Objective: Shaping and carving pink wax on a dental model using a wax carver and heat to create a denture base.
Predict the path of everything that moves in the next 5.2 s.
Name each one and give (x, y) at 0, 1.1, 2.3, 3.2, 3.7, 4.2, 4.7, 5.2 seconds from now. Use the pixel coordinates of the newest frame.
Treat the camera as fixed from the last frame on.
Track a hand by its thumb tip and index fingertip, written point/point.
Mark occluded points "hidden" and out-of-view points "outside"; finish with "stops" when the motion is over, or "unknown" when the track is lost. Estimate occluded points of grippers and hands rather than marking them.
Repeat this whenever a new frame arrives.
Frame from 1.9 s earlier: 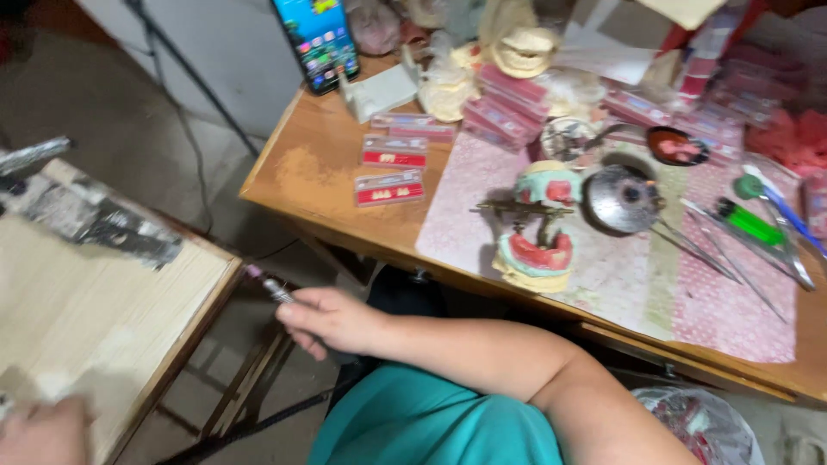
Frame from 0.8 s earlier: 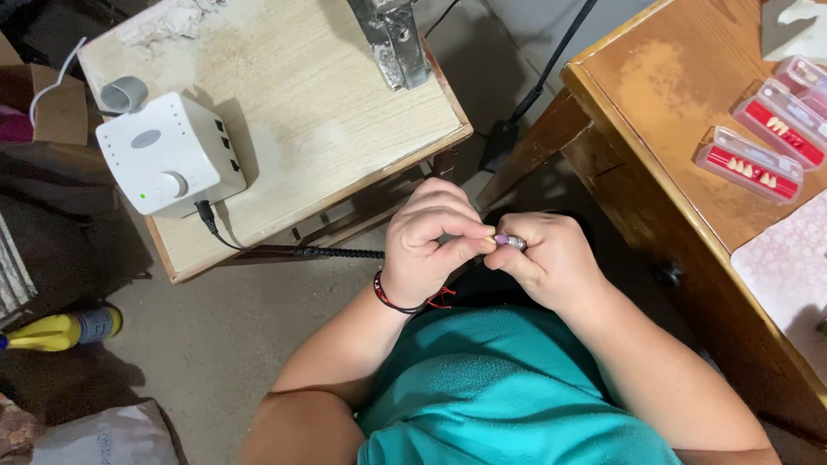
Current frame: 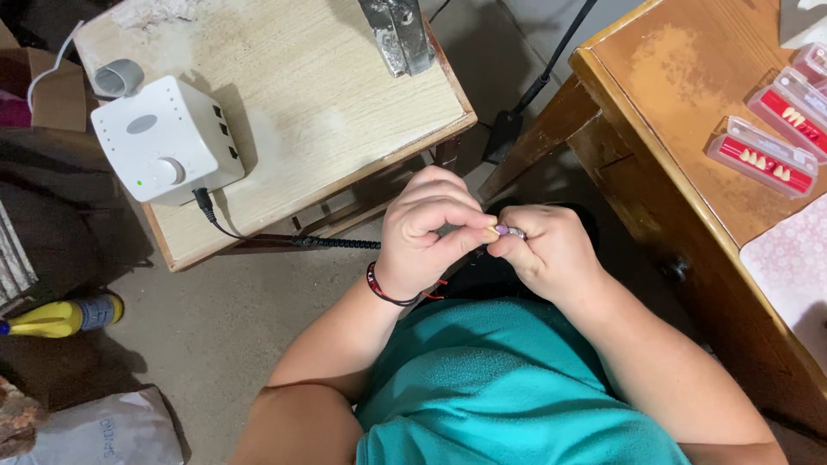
rotary handpiece with purple bur: (516, 234) (514, 232) (517, 230) (517, 229) (512, 231) (548, 230) (531, 232) (518, 228)
left hand: (499, 230)/(492, 224) (496, 228)/(487, 223) (497, 230)/(491, 225) (495, 227)/(491, 223) (493, 225)/(492, 222) (491, 223)/(492, 226) (486, 213)/(486, 225) (463, 250)/(458, 244)
right hand: (485, 242)/(506, 245) (482, 238)/(510, 239) (485, 241)/(511, 236) (485, 234)/(512, 235) (483, 235)/(503, 238) (493, 233)/(492, 227) (489, 226)/(491, 226) (489, 228)/(488, 226)

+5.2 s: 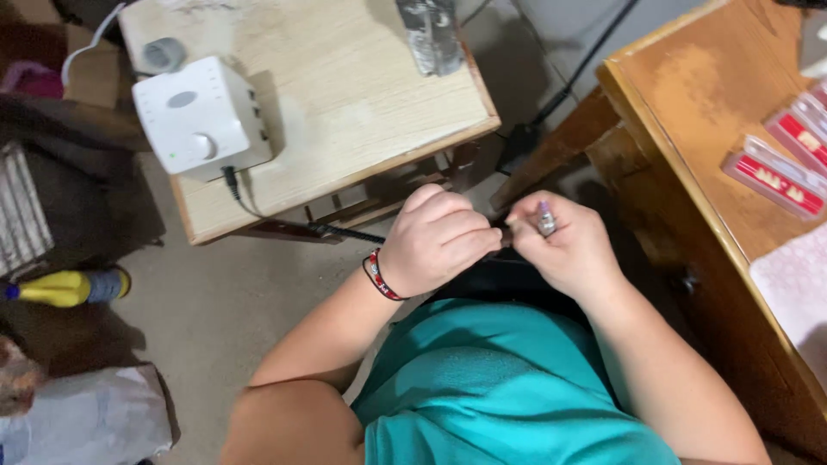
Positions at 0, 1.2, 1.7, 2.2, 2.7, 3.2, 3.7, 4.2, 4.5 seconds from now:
rotary handpiece with purple bur: (547, 225) (521, 186) (309, 107) (364, 114) (364, 114) (364, 114) (364, 114) (364, 114) hidden
left hand: (497, 238)/(490, 233) (491, 269)/(498, 258) (330, 146)/(325, 145) (594, 159)/(580, 160) outside outside outside outside outside
right hand: (514, 225)/(514, 224) (474, 177)/(482, 129) (567, 235)/(546, 192) outside outside outside outside outside outside

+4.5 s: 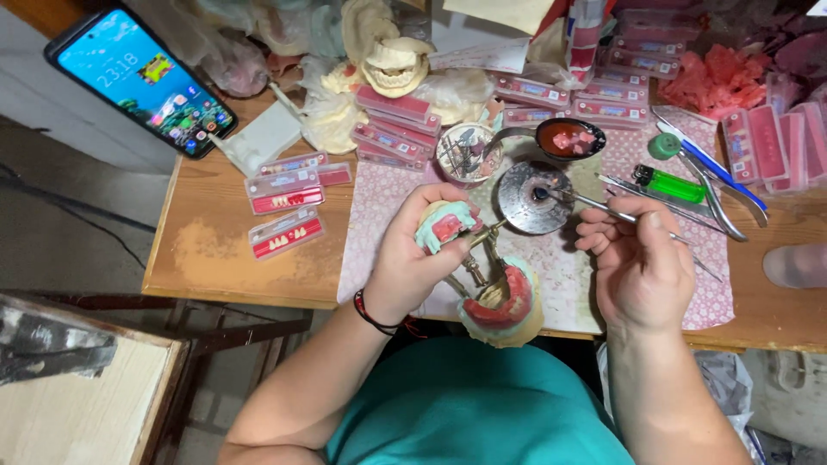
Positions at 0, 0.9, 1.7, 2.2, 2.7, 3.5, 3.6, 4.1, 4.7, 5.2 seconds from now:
metal wax carver: (620, 214) (696, 156) (671, 162) (678, 159) (659, 158) (638, 196) (636, 196) (541, 248) (519, 287) (618, 214)
left hand: (469, 244)/(462, 200) (461, 244)/(459, 199) (461, 243)/(459, 200) (463, 241)/(460, 199) (463, 241)/(460, 198) (459, 245)/(459, 202) (457, 245)/(459, 202) (448, 248)/(461, 208) (446, 249)/(456, 206) (452, 247)/(459, 205)
right hand: (648, 215)/(617, 206) (729, 147)/(705, 150) (704, 154)/(679, 154) (712, 156)/(687, 152) (682, 152)/(662, 149) (663, 190)/(641, 185) (658, 194)/(639, 188) (580, 253)/(555, 243) (535, 305)/(521, 282) (657, 215)/(626, 210)

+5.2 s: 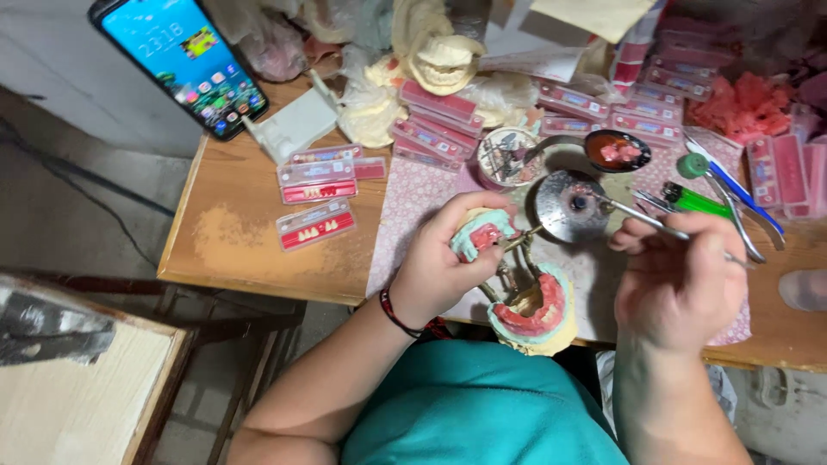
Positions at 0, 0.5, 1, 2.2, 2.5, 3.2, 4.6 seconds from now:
metal wax carver: (665, 229) (670, 223) (650, 232) (568, 318) (584, 314) (571, 317) (632, 307)
right hand: (708, 232)/(673, 225) (701, 215)/(673, 217) (692, 226)/(657, 226) (565, 339)/(556, 306) (584, 340)/(574, 305) (569, 341)/(558, 308) (639, 318)/(608, 291)

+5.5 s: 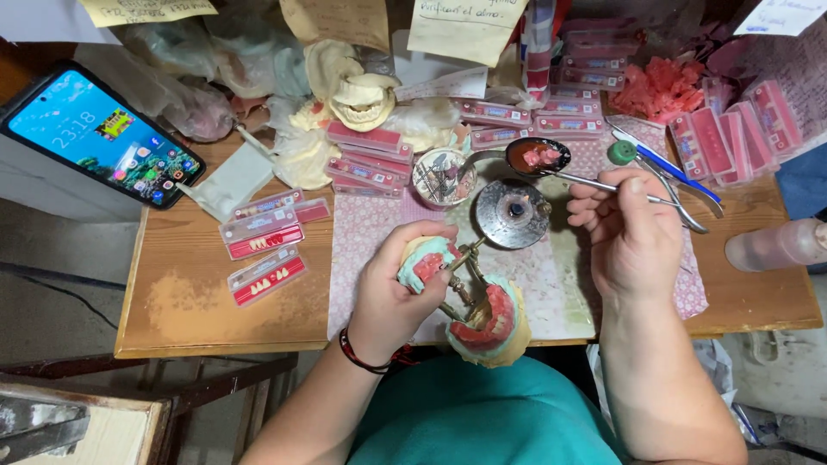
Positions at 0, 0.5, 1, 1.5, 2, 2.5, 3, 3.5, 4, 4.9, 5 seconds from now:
metal wax carver: (610, 189) (546, 258) (510, 312) (502, 325) (500, 331) (495, 340) (517, 330) (501, 330) (529, 328) (607, 211) (606, 211)
right hand: (631, 179)/(605, 179) (590, 261)/(562, 254) (522, 335)/(501, 308) (511, 349)/(492, 325) (509, 358)/(490, 332) (500, 371)/(480, 339) (523, 359)/(501, 327) (506, 355)/(488, 326) (536, 347)/(512, 314) (625, 199)/(604, 204) (624, 200)/(605, 204)

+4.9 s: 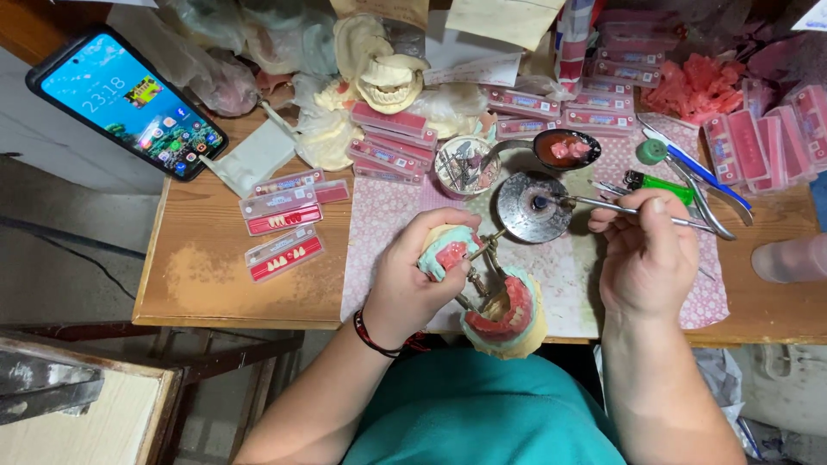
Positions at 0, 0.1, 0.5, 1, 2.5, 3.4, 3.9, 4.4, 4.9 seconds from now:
metal wax carver: (633, 212) (632, 211) (563, 286) (542, 306) (534, 323) (643, 185) (575, 267) (540, 300) (534, 308)
right hand: (653, 200)/(630, 204) (653, 201)/(631, 204) (577, 296)/(550, 276) (551, 319)/(529, 299) (541, 341)/(518, 317) (666, 173)/(637, 172) (597, 268)/(563, 258) (549, 314)/(526, 291) (537, 322)/(518, 297)

